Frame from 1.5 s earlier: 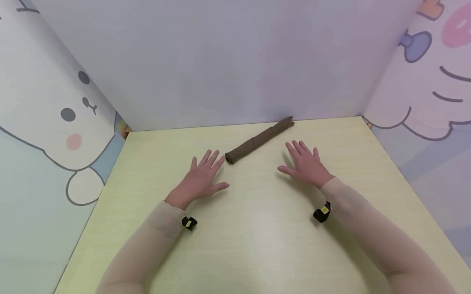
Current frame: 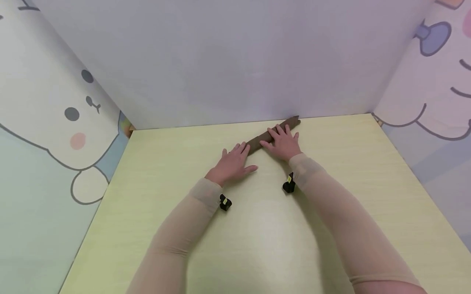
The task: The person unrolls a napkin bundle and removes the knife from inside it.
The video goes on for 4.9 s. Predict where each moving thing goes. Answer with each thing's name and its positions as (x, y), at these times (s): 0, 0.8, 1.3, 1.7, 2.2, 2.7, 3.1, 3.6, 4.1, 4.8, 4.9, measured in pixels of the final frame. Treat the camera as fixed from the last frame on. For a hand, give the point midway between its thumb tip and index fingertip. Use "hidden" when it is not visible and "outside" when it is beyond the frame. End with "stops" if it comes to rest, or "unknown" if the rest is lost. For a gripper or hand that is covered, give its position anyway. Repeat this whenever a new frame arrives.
rolled brown napkin: (265, 139) (264, 144) (264, 148) (264, 154) (265, 156) (265, 157) (264, 158) (265, 161) stops

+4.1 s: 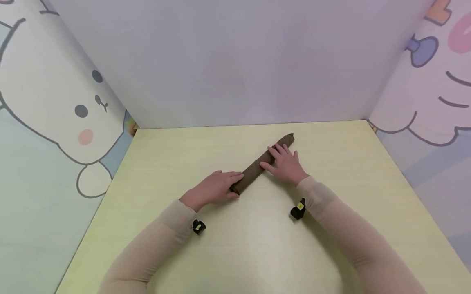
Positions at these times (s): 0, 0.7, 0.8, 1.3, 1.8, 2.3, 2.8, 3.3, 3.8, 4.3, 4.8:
rolled brown napkin: (263, 163) (262, 162) (262, 163) (262, 162) (261, 162) (260, 162) (259, 161) (255, 167) (253, 173) stops
left hand: (241, 188) (242, 189) (243, 190) (248, 193) (252, 194) (255, 195) (256, 198) (255, 211) (254, 199) (257, 194) (257, 195)

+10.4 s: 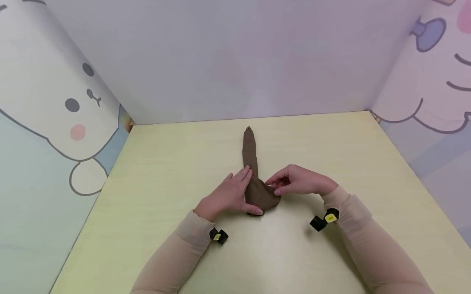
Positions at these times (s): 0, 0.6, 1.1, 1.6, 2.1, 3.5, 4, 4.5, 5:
right hand: (272, 192) (271, 191) (271, 191) (270, 188) (266, 187) (255, 186) (254, 189) stops

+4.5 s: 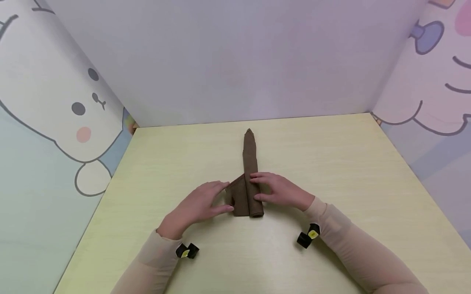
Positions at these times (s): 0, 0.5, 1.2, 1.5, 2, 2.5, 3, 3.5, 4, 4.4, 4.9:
left hand: (230, 198) (227, 200) (218, 209) (217, 209) (235, 192) (242, 196) unknown

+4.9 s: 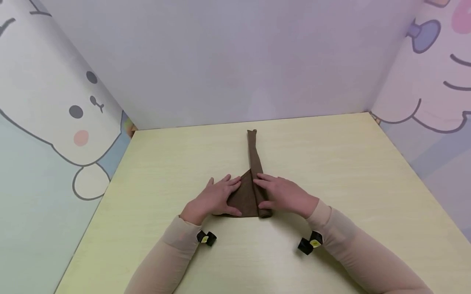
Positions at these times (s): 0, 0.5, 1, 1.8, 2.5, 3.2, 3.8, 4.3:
right hand: (258, 195) (259, 195) (259, 195) (260, 194) (263, 194) (267, 193) (268, 193) (261, 185)

